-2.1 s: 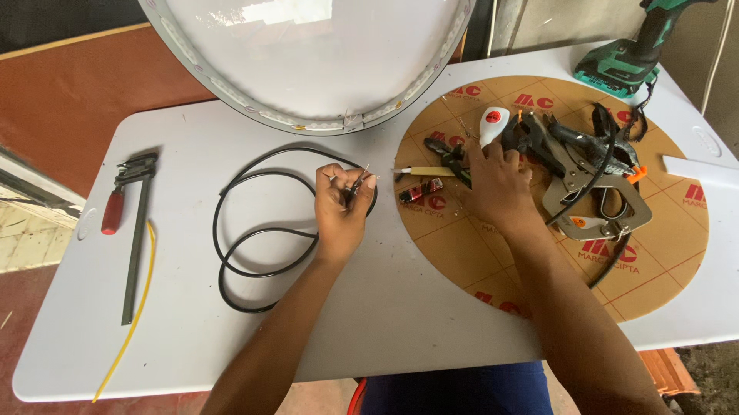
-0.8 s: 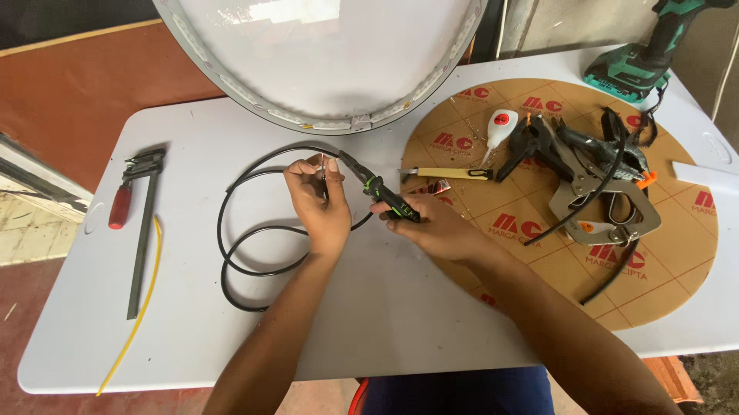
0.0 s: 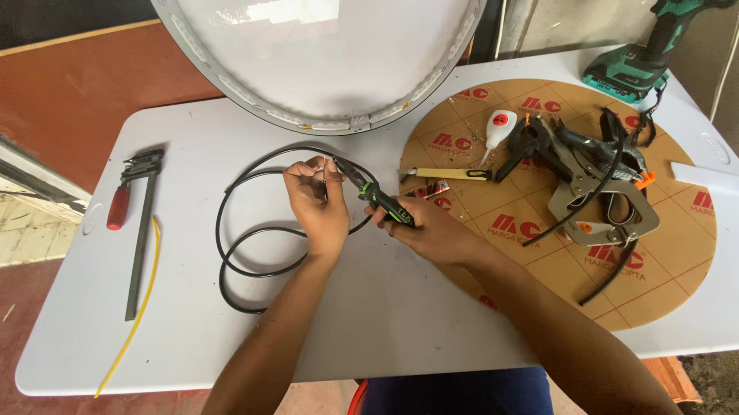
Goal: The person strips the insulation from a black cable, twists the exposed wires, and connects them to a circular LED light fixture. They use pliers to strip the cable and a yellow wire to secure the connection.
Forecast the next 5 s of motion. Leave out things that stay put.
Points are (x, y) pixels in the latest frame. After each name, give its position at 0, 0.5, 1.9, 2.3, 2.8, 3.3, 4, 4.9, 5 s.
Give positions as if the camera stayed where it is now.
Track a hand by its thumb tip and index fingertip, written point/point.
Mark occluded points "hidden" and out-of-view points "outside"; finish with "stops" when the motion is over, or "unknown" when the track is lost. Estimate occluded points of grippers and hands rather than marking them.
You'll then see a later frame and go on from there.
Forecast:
black and green cutting pliers: (376, 196) (375, 195) (471, 166) stops
left hand: (329, 165)/(314, 175) (333, 166)/(317, 175) (381, 185)/(368, 183) (379, 186)/(368, 185) (385, 190)/(374, 189) (389, 192)/(379, 186) (380, 186)/(375, 187) stops
right hand: (386, 223)/(370, 219) (389, 223)/(384, 223) (405, 181)/(402, 169) (401, 189)/(400, 190) (407, 196)/(400, 192) (405, 188)/(408, 192) (394, 197)/(395, 195) (387, 196)/(394, 188) (384, 195)/(391, 187)

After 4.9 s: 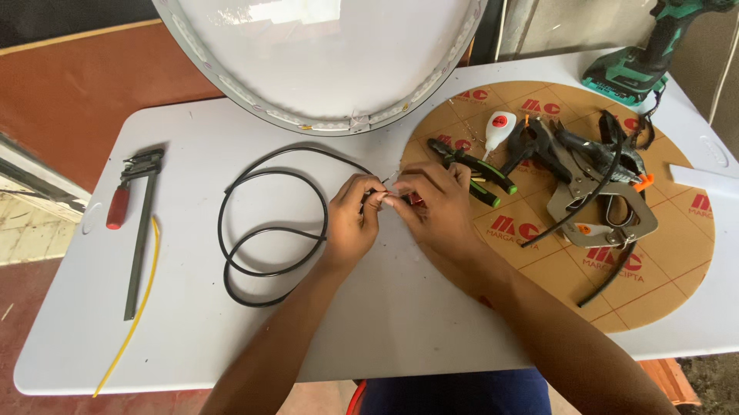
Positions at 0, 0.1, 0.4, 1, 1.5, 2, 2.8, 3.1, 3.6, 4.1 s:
left hand: (379, 185)/(381, 189) (380, 184)/(380, 188) (382, 185)/(383, 185) (376, 184)/(369, 181) (373, 179)/(364, 177) (381, 183)/(376, 181) (382, 183)/(384, 185) (370, 179)/(370, 178) (388, 187)/(388, 197) (388, 188)/(392, 195)
right hand: (388, 195)/(395, 187) (384, 194)/(392, 186) (391, 187)/(395, 185) (390, 190)/(391, 191) (395, 191)/(392, 178) (388, 192)/(390, 192) (392, 194)/(396, 173) (389, 200)/(389, 183) (393, 187)/(394, 191) (397, 180)/(400, 187)

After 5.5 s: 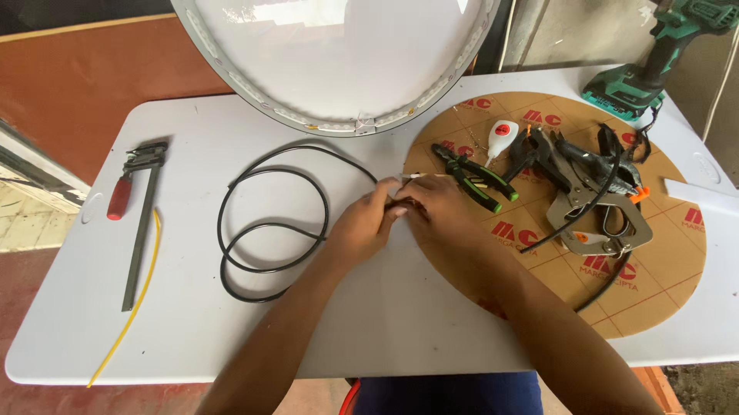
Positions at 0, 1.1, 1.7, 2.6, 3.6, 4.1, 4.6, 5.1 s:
black cable: (277, 222) (266, 219) (266, 215) (270, 211) (261, 218) stops
black and green cutting pliers: (471, 172) (471, 172) (471, 172) (471, 172) (471, 172) (452, 165) (448, 174) (417, 195)
long thin yellow sleeve tubing: (139, 300) (139, 300) (139, 300) (109, 326) (241, 205) (333, 191) (319, 205) (325, 212)
left hand: (400, 207)/(398, 187) (393, 195)/(390, 203) (381, 198)/(375, 206) (154, 242)/(135, 241) (329, 209)/(323, 203) (394, 174)/(396, 172) (364, 166)/(367, 166) (366, 169)/(373, 171)
right hand: (403, 209)/(396, 202) (401, 197)/(400, 191) (389, 206)/(388, 201) (278, 255)/(271, 240) (330, 203)/(328, 198) (451, 195)/(470, 172) (451, 195)/(455, 185) (433, 224)/(420, 208)

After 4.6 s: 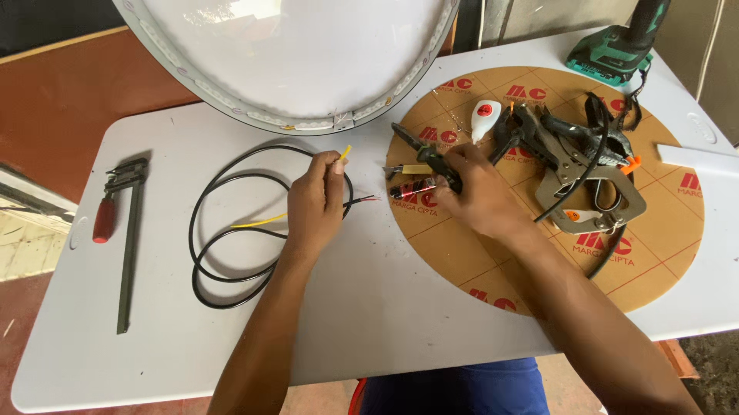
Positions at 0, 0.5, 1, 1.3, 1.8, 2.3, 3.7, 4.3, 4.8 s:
black and green cutting pliers: (433, 160) (401, 186) (395, 190) (394, 189) (398, 203) (401, 202) (404, 212) (402, 213) (423, 178)
long thin yellow sleeve tubing: (281, 217) (293, 221) (295, 224) (296, 223) (301, 225) (302, 222) (292, 220) (291, 218) (298, 226)
left hand: (335, 166)/(340, 164) (340, 168)/(349, 168) (341, 169)/(350, 175) (342, 167)/(350, 176) (362, 186)/(362, 194) (365, 188)/(372, 195) (335, 166)/(350, 167) (348, 170)/(356, 173) (369, 183)/(368, 163)
right hand: (432, 185)/(437, 173) (414, 217)/(399, 203) (414, 222)/(394, 203) (409, 218)/(391, 204) (412, 230)/(406, 227) (412, 226)/(415, 230) (419, 240)/(404, 226) (417, 240)/(407, 228) (423, 212)/(417, 196)

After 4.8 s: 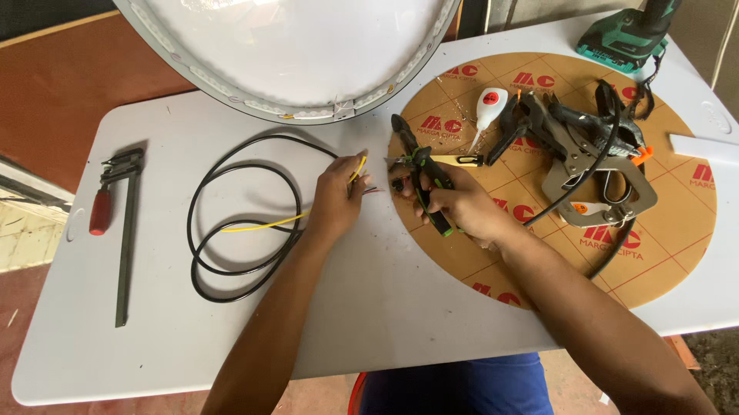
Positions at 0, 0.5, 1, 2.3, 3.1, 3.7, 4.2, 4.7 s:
black and green cutting pliers: (423, 169) (419, 162) (402, 178) (396, 186) (397, 192) (399, 189) (403, 187) (402, 193)
long thin yellow sleeve tubing: (293, 218) (270, 239) (285, 221) (291, 212) (293, 213) (291, 209) (287, 205) (285, 200)
left hand: (367, 174)/(366, 153) (315, 150)/(316, 135) (346, 160)/(347, 155) (351, 161)/(350, 161) (360, 172)/(358, 169) (357, 171)/(357, 169) (352, 176)/(349, 176) (351, 162)/(351, 147)
right hand: (422, 205)/(416, 188) (426, 199)/(417, 188) (418, 208)/(400, 198) (411, 218)/(392, 200) (409, 212)/(405, 202) (413, 210)/(403, 200) (414, 212)/(405, 192) (423, 221)/(406, 216)

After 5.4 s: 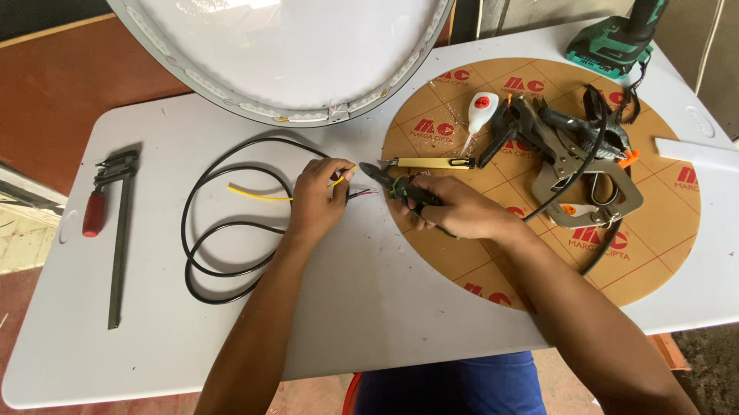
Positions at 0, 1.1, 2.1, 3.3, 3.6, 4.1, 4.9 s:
black cable: (246, 219) (246, 219) (265, 218) (244, 221) stops
black and green cutting pliers: (403, 191) (468, 142) (483, 151) stops
long thin yellow sleeve tubing: (281, 199) (230, 214) (156, 273) stops
left hand: (349, 172)/(352, 169) (298, 154)/(294, 144) (194, 178)/(169, 176) (337, 172)/(337, 173) (339, 173)/(340, 177) (341, 171)/(344, 175) (343, 169)/(344, 171)
right hand: (427, 215)/(410, 214) (467, 172)/(483, 149) (419, 191)/(424, 177) (407, 200)/(411, 193) (408, 201)/(413, 193) (360, 191)/(364, 163) (360, 192)/(359, 189)

